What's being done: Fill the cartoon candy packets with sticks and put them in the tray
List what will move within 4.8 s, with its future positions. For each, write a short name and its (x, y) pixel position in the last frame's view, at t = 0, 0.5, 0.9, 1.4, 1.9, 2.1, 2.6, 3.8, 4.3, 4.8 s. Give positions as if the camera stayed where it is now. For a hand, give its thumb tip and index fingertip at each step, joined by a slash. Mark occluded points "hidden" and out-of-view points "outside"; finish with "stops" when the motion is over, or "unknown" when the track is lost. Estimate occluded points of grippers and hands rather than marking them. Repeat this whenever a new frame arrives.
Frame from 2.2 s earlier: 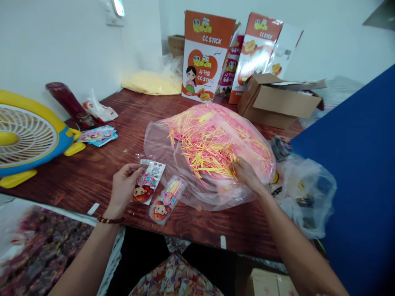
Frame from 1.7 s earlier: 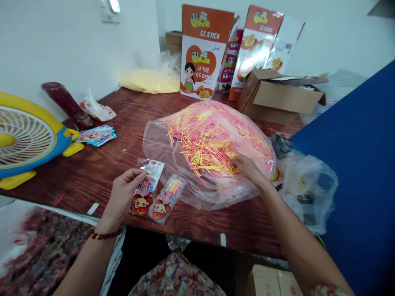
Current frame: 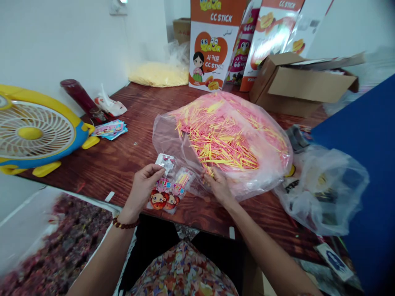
cartoon candy packet: (160, 190) (172, 196) (171, 202) (175, 196) (178, 190) (179, 188) (179, 184) (175, 181) (177, 181) (178, 186)
bunch of yellow and pink sticks: (209, 172) (210, 167) (190, 174) (205, 161) (195, 168) (190, 172) (183, 172) (181, 166) (181, 169) (184, 174)
left hand: (167, 170)/(164, 172) (181, 182)/(178, 186) (181, 186)/(178, 195) (180, 184)/(181, 192) (180, 180)/(183, 183) (182, 178)/(184, 179) (177, 170)/(180, 170) (178, 172)/(180, 168) (181, 177)/(180, 177) (184, 182)/(183, 182)
right hand: (205, 174)/(204, 174) (204, 169)/(203, 168) (187, 176)/(187, 182) (203, 156)/(203, 154) (190, 165)/(188, 164) (191, 161)/(183, 161) (195, 140)/(185, 144) (185, 164)/(187, 169) (182, 171)/(185, 174) (187, 160)/(201, 169)

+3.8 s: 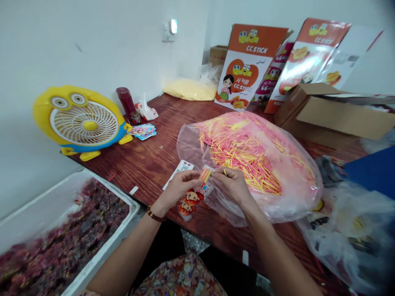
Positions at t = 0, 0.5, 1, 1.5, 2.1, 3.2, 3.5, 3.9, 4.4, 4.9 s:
cartoon candy packet: (197, 189) (199, 189) (200, 194) (199, 195) (199, 194) (196, 196) stops
bunch of yellow and pink sticks: (204, 176) (204, 178) (206, 184) (206, 185) (205, 183) (202, 189) stops
left hand: (204, 181)/(204, 177) (204, 186)/(202, 186) (207, 191)/(205, 192) (206, 192)/(205, 195) (206, 192)/(202, 191) (193, 191)/(192, 182) (179, 173)/(174, 166) (179, 173)/(174, 169) stops
right hand: (212, 175)/(212, 179) (207, 180)/(208, 184) (215, 171)/(226, 182) (213, 180)/(212, 182) (226, 163)/(227, 164) (264, 164)/(268, 171) (275, 178)/(270, 179) (273, 187)/(273, 183) (278, 177)/(278, 180) (282, 180)/(277, 179)

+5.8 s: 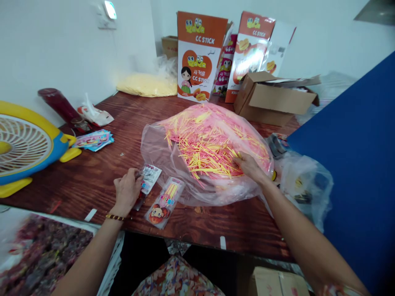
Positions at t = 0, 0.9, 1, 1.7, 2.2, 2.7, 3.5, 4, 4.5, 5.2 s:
cartoon candy packet: (146, 185) (135, 189) (135, 191) (150, 202) (171, 212) (167, 215) (173, 208) (175, 209) (175, 207) (171, 199)
bunch of yellow and pink sticks: (235, 155) (237, 152) (230, 158) (197, 181) (199, 178) (189, 185) (199, 176) (198, 172) (195, 178) (178, 185)
left hand: (141, 176)/(139, 173) (131, 174)/(132, 171) (133, 175)/(132, 174) (153, 183)/(150, 183) (181, 196)/(177, 199) (180, 199)/(175, 209) (178, 193)/(182, 196) (179, 195)/(183, 198) (179, 194)/(182, 194) (173, 184)/(177, 184)
right hand: (231, 158)/(238, 161) (231, 152)/(234, 156) (223, 156)/(224, 158) (195, 185)/(193, 185) (192, 182)/(190, 183) (187, 189)/(190, 194) (199, 169)/(198, 168) (201, 162)/(199, 162) (196, 171)/(193, 172) (188, 181)/(184, 178)

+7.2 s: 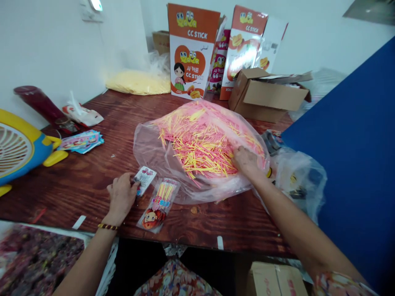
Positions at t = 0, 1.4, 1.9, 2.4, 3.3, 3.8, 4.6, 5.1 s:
cartoon candy packet: (142, 183) (128, 210) (132, 215) (141, 219) (156, 220) (160, 220) (151, 201) (147, 209)
bunch of yellow and pink sticks: hidden (226, 156) (191, 183) (192, 185) (192, 180) (190, 183) (160, 191) (154, 194)
left hand: (137, 181)/(135, 177) (135, 185)/(131, 182) (140, 188)/(137, 189) (149, 189)/(145, 191) (172, 198)/(172, 205) (174, 196)/(176, 201) (161, 185)/(163, 183) (153, 183)/(157, 186)
right hand: (234, 156)/(236, 154) (220, 157)/(223, 158) (187, 186)/(186, 186) (186, 186)/(184, 186) (188, 175)/(188, 176) (191, 171)/(188, 172) (178, 180)/(179, 177) (168, 181)/(173, 187)

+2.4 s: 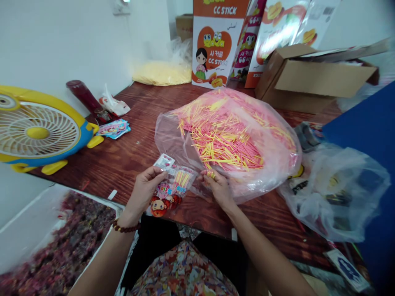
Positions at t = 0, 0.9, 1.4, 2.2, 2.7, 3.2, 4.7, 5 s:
cartoon candy packet: (162, 195) (175, 200) (179, 200) (174, 182) (169, 188) (175, 189) stops
cartoon candy packet: (164, 163) (164, 163) (164, 163) (164, 163) (164, 163) (164, 163) (149, 174) (165, 186)
bunch of yellow and pink sticks: (209, 173) (211, 166) (209, 168) (179, 173) (173, 176) (181, 177) stops
left hand: (169, 173)/(165, 175) (189, 184)/(189, 191) (191, 182)/(193, 187) (180, 170)/(182, 169) (172, 168)/(176, 171) (170, 173)/(170, 167) (151, 158)/(149, 157) (171, 164)/(167, 165)
right hand: (203, 175)/(201, 174) (206, 163)/(206, 165) (209, 159)/(207, 160) (196, 167)/(197, 164) (186, 167)/(190, 173) (216, 160)/(214, 161) unknown

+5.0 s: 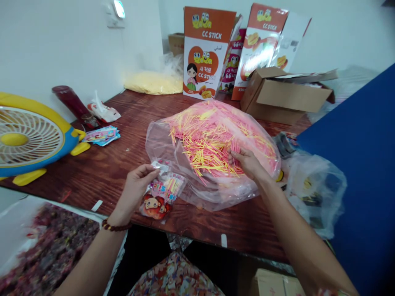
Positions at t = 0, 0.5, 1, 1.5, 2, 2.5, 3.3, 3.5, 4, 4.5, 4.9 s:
cartoon candy packet: (154, 194) (171, 207) (171, 206) (172, 202) (176, 195) (183, 187) (187, 181) (185, 179) (167, 193) (165, 199) (162, 198)
bunch of pink sticks: (235, 151) (187, 175) (209, 164) (199, 170) (186, 179) (191, 175) (192, 170) (190, 170) (173, 177) (171, 186) (170, 186)
left hand: (162, 171)/(157, 173) (182, 185)/(179, 191) (181, 188)/(181, 196) (181, 185)/(183, 190) (181, 178)/(183, 181) (188, 170)/(190, 173) (191, 166)/(192, 166) (187, 165)/(190, 165) (169, 171)/(172, 174) (155, 177)/(155, 171) (152, 175)/(146, 169)
right hand: (229, 152)/(230, 153) (191, 180)/(189, 182) (202, 161)/(201, 158) (194, 167)/(192, 166) (188, 168)/(181, 166) (202, 154)/(196, 156) (202, 161)/(198, 158) (197, 166)/(199, 170) (181, 171)/(184, 177) (205, 167)/(203, 170) (236, 163)/(235, 160)

